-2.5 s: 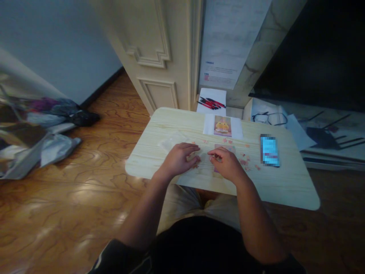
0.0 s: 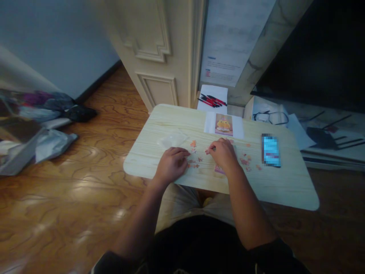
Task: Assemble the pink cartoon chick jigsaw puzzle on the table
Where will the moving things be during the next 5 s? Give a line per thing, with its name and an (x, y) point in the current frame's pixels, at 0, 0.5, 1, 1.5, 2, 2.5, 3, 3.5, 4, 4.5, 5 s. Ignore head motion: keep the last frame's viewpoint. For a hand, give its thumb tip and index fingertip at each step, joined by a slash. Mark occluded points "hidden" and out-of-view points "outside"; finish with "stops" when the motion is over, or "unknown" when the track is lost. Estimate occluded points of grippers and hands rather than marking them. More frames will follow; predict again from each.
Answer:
pink jigsaw piece: (231, 140) (231, 140) (231, 140) (231, 140) (231, 140) (232, 140) (236, 146) (232, 155) (232, 155) (247, 156) hidden
left hand: (185, 160)/(191, 155) (213, 165)/(215, 154) (233, 167)/(237, 152) (230, 171)/(233, 159) (229, 167)/(228, 159) (228, 165)/(227, 158) (229, 165)/(228, 158) (229, 165)/(228, 158) (229, 165)/(229, 158) (231, 165)/(232, 154) (223, 165)/(223, 154)
right hand: (211, 148)/(210, 150) (219, 167)/(216, 158) (263, 171)/(263, 162) (256, 165)/(253, 161) (246, 163)/(245, 163) (236, 142)/(236, 141) (239, 146)/(236, 145) (237, 156)/(231, 154) (235, 155)/(233, 157) (250, 159)/(246, 154) (234, 161)/(229, 157)

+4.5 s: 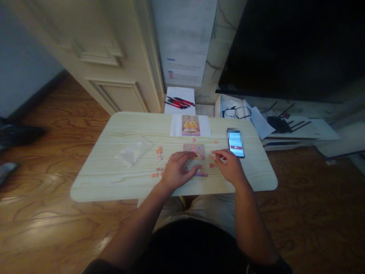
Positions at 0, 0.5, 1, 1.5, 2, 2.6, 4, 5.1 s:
pink jigsaw piece: (194, 140) (194, 140) (194, 140) (193, 138) (196, 157) hidden hidden hidden
left hand: (197, 167)/(197, 156) (192, 168)/(191, 156) (192, 166)/(191, 154) (191, 167)/(190, 156) (194, 167)/(195, 156) (186, 175)/(186, 158) (198, 179)/(200, 168) (196, 173)/(196, 162)
right hand: (216, 157)/(212, 152) (202, 162)/(198, 159) (201, 148)/(199, 148) (196, 138)/(196, 138) (197, 159)/(196, 159) (209, 171)/(210, 153) (213, 167)/(208, 164) (207, 159)/(206, 160)

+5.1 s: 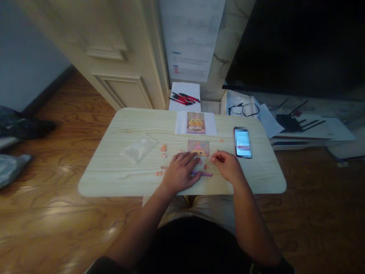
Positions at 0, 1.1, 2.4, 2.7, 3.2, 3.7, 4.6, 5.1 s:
pink patterned jigsaw piece: hidden hidden hidden hidden hidden hidden (179, 161) (208, 157)
left hand: (200, 173)/(201, 161) (199, 174)/(201, 166) (198, 172)/(202, 166) (199, 175)/(201, 170) (190, 176)/(190, 162) (166, 182)/(162, 164) (157, 174)/(158, 169) (189, 171)/(192, 166)
right hand: (212, 159)/(211, 159) (216, 162)/(213, 162) (212, 161)/(211, 158) (211, 161)/(210, 161) (203, 161)/(200, 156) (186, 166)/(183, 161) (180, 161)/(180, 160) (210, 159)/(207, 157)

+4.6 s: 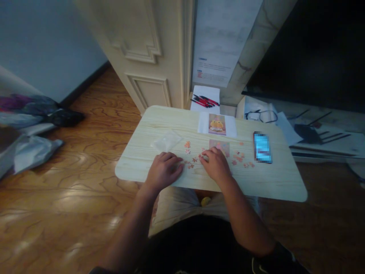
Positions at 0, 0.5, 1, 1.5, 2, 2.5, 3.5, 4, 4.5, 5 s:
pink patterned jigsaw piece: (200, 157) (229, 156) (227, 156) (228, 158) (229, 158) (226, 157) hidden hidden hidden hidden
left hand: (182, 166)/(182, 162) (211, 167)/(214, 163) (222, 170)/(224, 159) (224, 168)/(225, 158) (217, 162)/(219, 154) (220, 166)/(223, 157) (205, 152)/(207, 149) (211, 158)/(211, 154) (207, 156)/(208, 156) (208, 155)/(209, 155)
right hand: (202, 157)/(202, 156) (230, 158)/(227, 156) (230, 157)/(226, 156) (231, 159)/(229, 158) (232, 160)/(229, 157) (230, 159)/(227, 157) (227, 156)/(221, 150) (216, 154)/(215, 153) (220, 153)/(219, 149) (224, 156)/(216, 152)

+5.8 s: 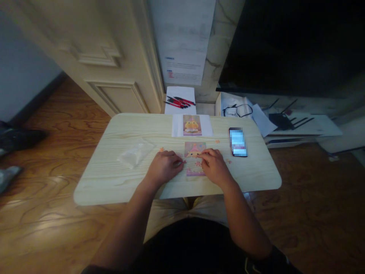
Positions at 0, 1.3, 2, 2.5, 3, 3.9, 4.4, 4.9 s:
pink and orange jigsaw piece: hidden hidden hidden (218, 153) (206, 158) (207, 158) (206, 156) (208, 159)
left hand: (182, 163)/(182, 164) (210, 163)/(211, 157) (199, 163)/(200, 155) (195, 167)/(197, 159) (197, 166)/(201, 157) stops
right hand: (205, 161)/(196, 157) (232, 161)/(227, 155) (229, 154)/(225, 151) (222, 153)/(220, 153) (209, 158)/(207, 158) (209, 158)/(208, 158) (208, 156)/(207, 157) (211, 159)/(210, 159)

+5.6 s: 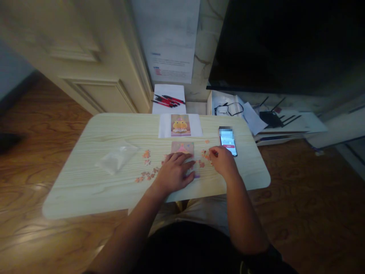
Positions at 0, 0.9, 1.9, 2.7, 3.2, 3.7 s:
pink edge jigsaw piece: (209, 153) (195, 158) (194, 157) (192, 158) hidden hidden
left hand: (193, 174)/(196, 164) (189, 173)/(190, 163) (189, 173)/(190, 162) (187, 172)/(192, 157) (187, 169)/(191, 157) (189, 166)/(191, 157)
right hand: (211, 153)/(208, 153) (196, 157)/(197, 158) (197, 157)/(198, 158) (192, 159)/(196, 161) stops

